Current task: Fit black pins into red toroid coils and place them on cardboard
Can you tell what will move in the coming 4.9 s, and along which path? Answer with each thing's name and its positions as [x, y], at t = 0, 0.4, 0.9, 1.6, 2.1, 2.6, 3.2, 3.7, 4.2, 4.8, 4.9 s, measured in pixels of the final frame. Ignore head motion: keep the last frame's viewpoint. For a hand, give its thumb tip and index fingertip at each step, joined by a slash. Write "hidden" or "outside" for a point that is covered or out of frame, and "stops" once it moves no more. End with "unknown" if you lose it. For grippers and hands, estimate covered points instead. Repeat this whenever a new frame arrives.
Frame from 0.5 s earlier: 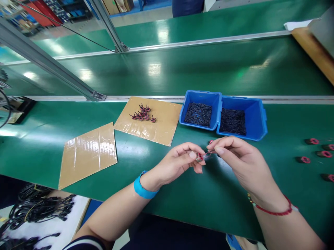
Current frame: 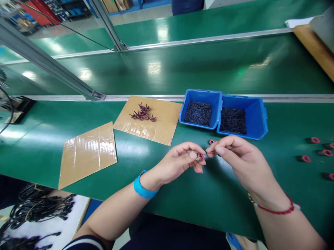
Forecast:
red toroid coil with wire leads: [200, 157] [201, 157] [199, 156] [201, 153] [198, 153] [203, 160] [200, 156] [198, 152] [200, 157] [197, 150] [195, 148]
left hand: [197, 153]/[203, 155] [199, 155]/[205, 155] [197, 153]/[204, 154] [201, 152]/[205, 149] [197, 150]/[203, 143] [202, 158]/[206, 152] [199, 156]/[203, 148] [199, 153]/[199, 144] [198, 152]/[204, 156] [195, 146]/[199, 146] [194, 145]/[197, 144]
right hand: [215, 147]/[215, 151] [210, 149]/[211, 154] [210, 152]/[208, 151] [208, 150]/[202, 151] [213, 145]/[206, 143] [206, 156]/[205, 161] [206, 152]/[204, 157] [203, 152]/[202, 156] [206, 150]/[202, 147] [217, 116]/[209, 118] [206, 115]/[201, 115]

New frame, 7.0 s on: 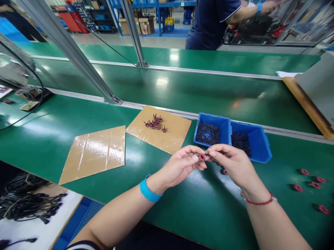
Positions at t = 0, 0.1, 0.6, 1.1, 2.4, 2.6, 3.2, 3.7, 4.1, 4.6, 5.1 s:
red toroid coil with wire leads: [202, 157] [203, 158] [203, 160] [204, 159] [202, 155] [200, 152] [194, 148] [195, 149] [192, 146] [201, 157] [200, 156]
left hand: [202, 158]/[203, 155] [202, 158]/[203, 155] [204, 160]/[207, 157] [204, 160]/[206, 158] [202, 156]/[202, 152] [199, 153]/[196, 150] [194, 150]/[192, 146] [194, 150]/[193, 147] [191, 145]/[191, 143] [199, 152]/[200, 156] [199, 152]/[200, 156]
right hand: [209, 151]/[207, 154] [214, 149]/[212, 150] [219, 152]/[219, 151] [219, 152]/[216, 152] [212, 153]/[211, 151] [213, 138]/[208, 135] [204, 136]/[201, 136] [208, 131]/[205, 134] [208, 130]/[207, 134] [210, 144]/[208, 146] [212, 145]/[210, 147]

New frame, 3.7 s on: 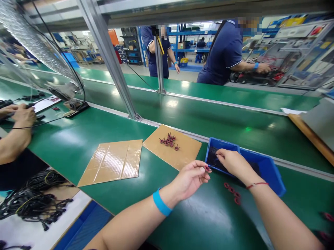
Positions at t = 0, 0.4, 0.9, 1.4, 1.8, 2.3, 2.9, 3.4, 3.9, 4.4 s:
red toroid coil with wire leads: [208, 169] [205, 165] [213, 178] [213, 177] [213, 177] [212, 177] [213, 177] [208, 167] [155, 145] [163, 143]
left hand: [208, 170]/[206, 167] [205, 164]/[204, 164] [212, 172]/[212, 177] [212, 172]/[212, 177] [213, 172]/[212, 177] [212, 172]/[212, 177] [212, 172]/[212, 177] [209, 168]/[210, 166] [160, 147]/[158, 145] [162, 150]/[161, 144]
right hand: [219, 155]/[215, 157] [219, 153]/[218, 157] [223, 166]/[220, 168] [224, 167]/[222, 169] [224, 168]/[221, 170] [224, 169]/[222, 171] [222, 171]/[219, 172] [246, 162]/[245, 160] [241, 166]/[240, 170] [243, 161]/[240, 164]

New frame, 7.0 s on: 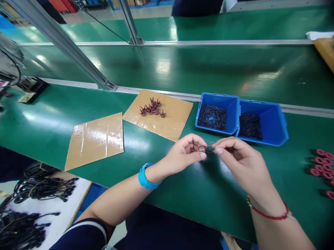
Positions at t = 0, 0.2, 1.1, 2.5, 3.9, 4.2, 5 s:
red toroid coil with wire leads: [202, 149] [202, 150] [198, 144] [201, 149] [205, 149] [205, 149] [204, 153]
left hand: [210, 156]/[205, 147] [210, 157]/[204, 147] [206, 149]/[205, 141] [203, 155]/[211, 141] [207, 149]/[206, 147] [209, 150]/[206, 148] [205, 147]/[209, 155]
right hand: [216, 148]/[215, 150] [214, 149]/[214, 151] [211, 149]/[202, 141] [208, 149]/[208, 154] [221, 140]/[221, 143] [212, 146]/[213, 151] [225, 128]/[222, 133]

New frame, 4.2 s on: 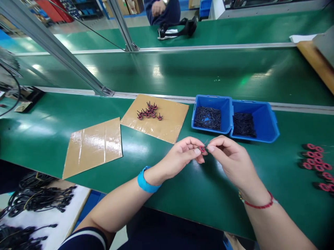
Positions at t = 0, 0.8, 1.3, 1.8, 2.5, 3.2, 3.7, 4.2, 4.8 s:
red toroid coil with wire leads: [201, 149] [200, 153] [195, 143] [193, 138] [201, 150] [202, 151] [202, 152] [204, 150] [203, 149]
small black pin: hidden hidden hidden [208, 120] [215, 143] [214, 143] [213, 146] [216, 140] [214, 142]
left hand: [204, 150]/[202, 148] [200, 147]/[205, 154] [196, 142]/[196, 142] [192, 138]/[193, 138] [200, 148]/[203, 151] [201, 149]/[204, 152] [202, 150]/[205, 152] [203, 150]/[203, 149] [203, 150]/[204, 149]
right hand: [207, 146]/[209, 150] [219, 128]/[217, 133] [198, 117]/[199, 119] [209, 115]/[208, 118] [214, 142]/[215, 144] [216, 142]/[216, 143] [210, 146]/[213, 147] [216, 138]/[216, 136] [216, 139]/[215, 140]

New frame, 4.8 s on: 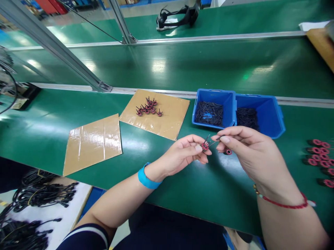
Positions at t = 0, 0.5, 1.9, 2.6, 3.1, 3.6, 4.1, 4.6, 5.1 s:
red toroid coil with wire leads: [205, 146] [202, 143] [199, 141] [169, 118] [169, 117] [180, 123] [195, 141] stops
small black pin: [217, 139] [208, 131] hidden hidden hidden hidden hidden hidden hidden
left hand: [205, 146]/[206, 146] [204, 146]/[202, 141] [203, 143]/[198, 135] [172, 116]/[168, 114] [172, 117]/[169, 114] [184, 126]/[180, 121] [200, 145]/[199, 139] stops
right hand: [219, 136]/[217, 136] [224, 130]/[222, 128] [217, 138]/[217, 125] [198, 136]/[191, 126] [194, 120]/[193, 121] [193, 126]/[195, 127] [212, 134]/[210, 133] [211, 136]/[207, 135] [210, 137]/[206, 136]

